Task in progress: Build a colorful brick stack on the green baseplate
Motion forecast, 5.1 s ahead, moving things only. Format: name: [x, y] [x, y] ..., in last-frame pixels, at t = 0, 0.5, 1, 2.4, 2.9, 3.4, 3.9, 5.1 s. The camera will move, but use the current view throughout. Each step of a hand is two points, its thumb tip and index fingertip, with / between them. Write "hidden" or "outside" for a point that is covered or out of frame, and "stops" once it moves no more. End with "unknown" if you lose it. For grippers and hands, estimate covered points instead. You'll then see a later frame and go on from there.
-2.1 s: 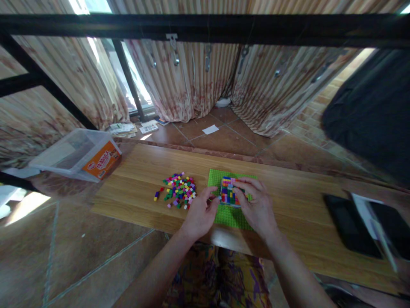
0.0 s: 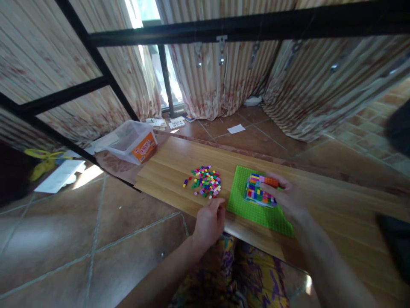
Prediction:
small purple brick: [184, 185] [181, 187] [187, 183] [210, 211] [211, 204] [213, 197] [214, 190] [228, 190]
left hand: [223, 210]/[227, 203] [184, 189]/[183, 186] [190, 185]/[191, 186] [213, 212]/[210, 217] [194, 192]/[200, 190] [193, 193]/[200, 190] [212, 193]/[215, 191] [212, 198]/[214, 197]

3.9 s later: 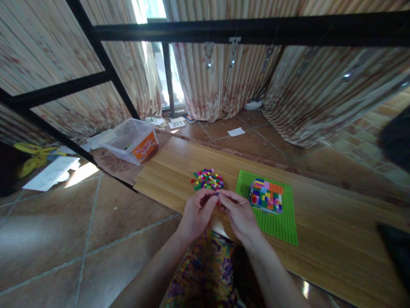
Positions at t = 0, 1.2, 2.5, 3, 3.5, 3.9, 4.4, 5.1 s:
small purple brick: [218, 194] [230, 194] stops
left hand: [217, 198]/[219, 196] [215, 203]/[217, 202] [221, 184]/[222, 189] [241, 192]/[248, 187] [251, 200]/[257, 189] [243, 200]/[250, 190] [196, 198]/[199, 193] [203, 200]/[209, 194]
right hand: [219, 195]/[218, 193] [236, 217]/[234, 215] [277, 192]/[270, 187] [260, 188]/[255, 189] [261, 189]/[255, 188] [267, 192]/[258, 187] [230, 199]/[224, 197] [220, 186]/[218, 188]

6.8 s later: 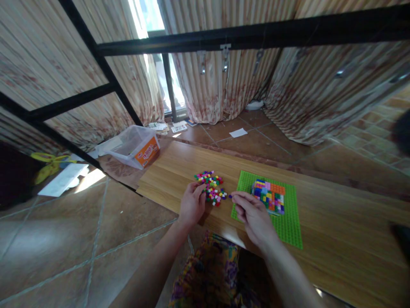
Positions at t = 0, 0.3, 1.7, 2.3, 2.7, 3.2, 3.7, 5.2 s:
left hand: [203, 193]/[206, 186] [201, 194]/[206, 191] [218, 192]/[220, 184] [257, 197]/[267, 189] [259, 197]/[267, 188] [262, 201]/[267, 192] [231, 204]/[235, 195] [243, 200]/[249, 191]
right hand: [234, 196]/[232, 195] [215, 185]/[211, 184] [272, 189]/[270, 196] [271, 186]/[269, 195] [276, 191]/[270, 194] [272, 192]/[265, 193] [260, 198]/[258, 197] [280, 190]/[274, 194]

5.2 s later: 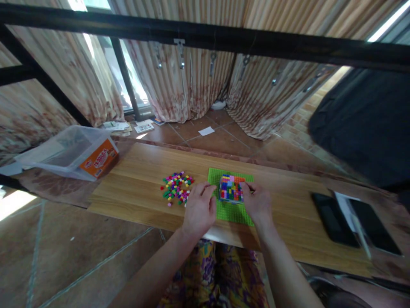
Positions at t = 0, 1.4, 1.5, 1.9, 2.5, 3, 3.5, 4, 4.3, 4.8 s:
small lilac brick: hidden [257, 190] [258, 193] [255, 191] [246, 190] [239, 184] [237, 184] hidden hidden hidden
left hand: [212, 198]/[217, 188] [234, 193]/[237, 187] [235, 194]/[237, 187] [222, 207]/[226, 194] [206, 215]/[212, 206] [204, 214]/[210, 204] [202, 211]/[208, 201] [239, 200]/[240, 184] [238, 198]/[239, 185] [235, 193]/[237, 184]
right hand: [242, 182]/[239, 187] [261, 196]/[260, 189] [260, 194]/[259, 189] [253, 191]/[251, 191] [247, 192]/[245, 191] [241, 186]/[236, 185] [240, 183]/[238, 185] [247, 182]/[242, 181] [246, 184]/[238, 183] [251, 186]/[240, 183]

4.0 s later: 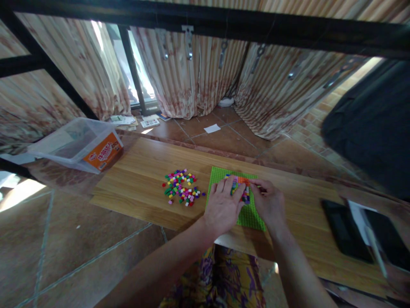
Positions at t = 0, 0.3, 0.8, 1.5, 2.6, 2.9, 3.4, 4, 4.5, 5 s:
left hand: [243, 203]/[245, 186] [242, 201]/[244, 187] [239, 195]/[242, 185] [245, 194]/[242, 182] [232, 198]/[236, 184] [232, 199]/[237, 185] [233, 200]/[240, 185] [235, 199]/[240, 186] [230, 203]/[241, 185] [158, 196]/[155, 182]
right hand: [252, 184]/[247, 183] [252, 187]/[243, 185] [257, 189]/[245, 185] [306, 241]/[292, 233] [248, 193]/[243, 187] [242, 189]/[240, 188] [245, 187]/[241, 185] [248, 191]/[238, 187] [255, 197]/[246, 189] [213, 219]/[205, 217]

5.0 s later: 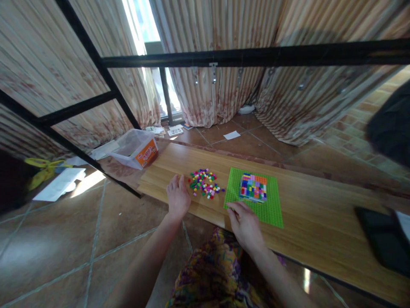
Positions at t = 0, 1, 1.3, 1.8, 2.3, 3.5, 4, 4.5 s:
left hand: [185, 188]/[183, 177] [188, 174]/[185, 165] [187, 171]/[186, 166] [187, 170]/[187, 167] stops
right hand: [231, 209]/[224, 207] [257, 189]/[255, 186] [266, 184]/[262, 184] [266, 182]/[262, 184] unknown

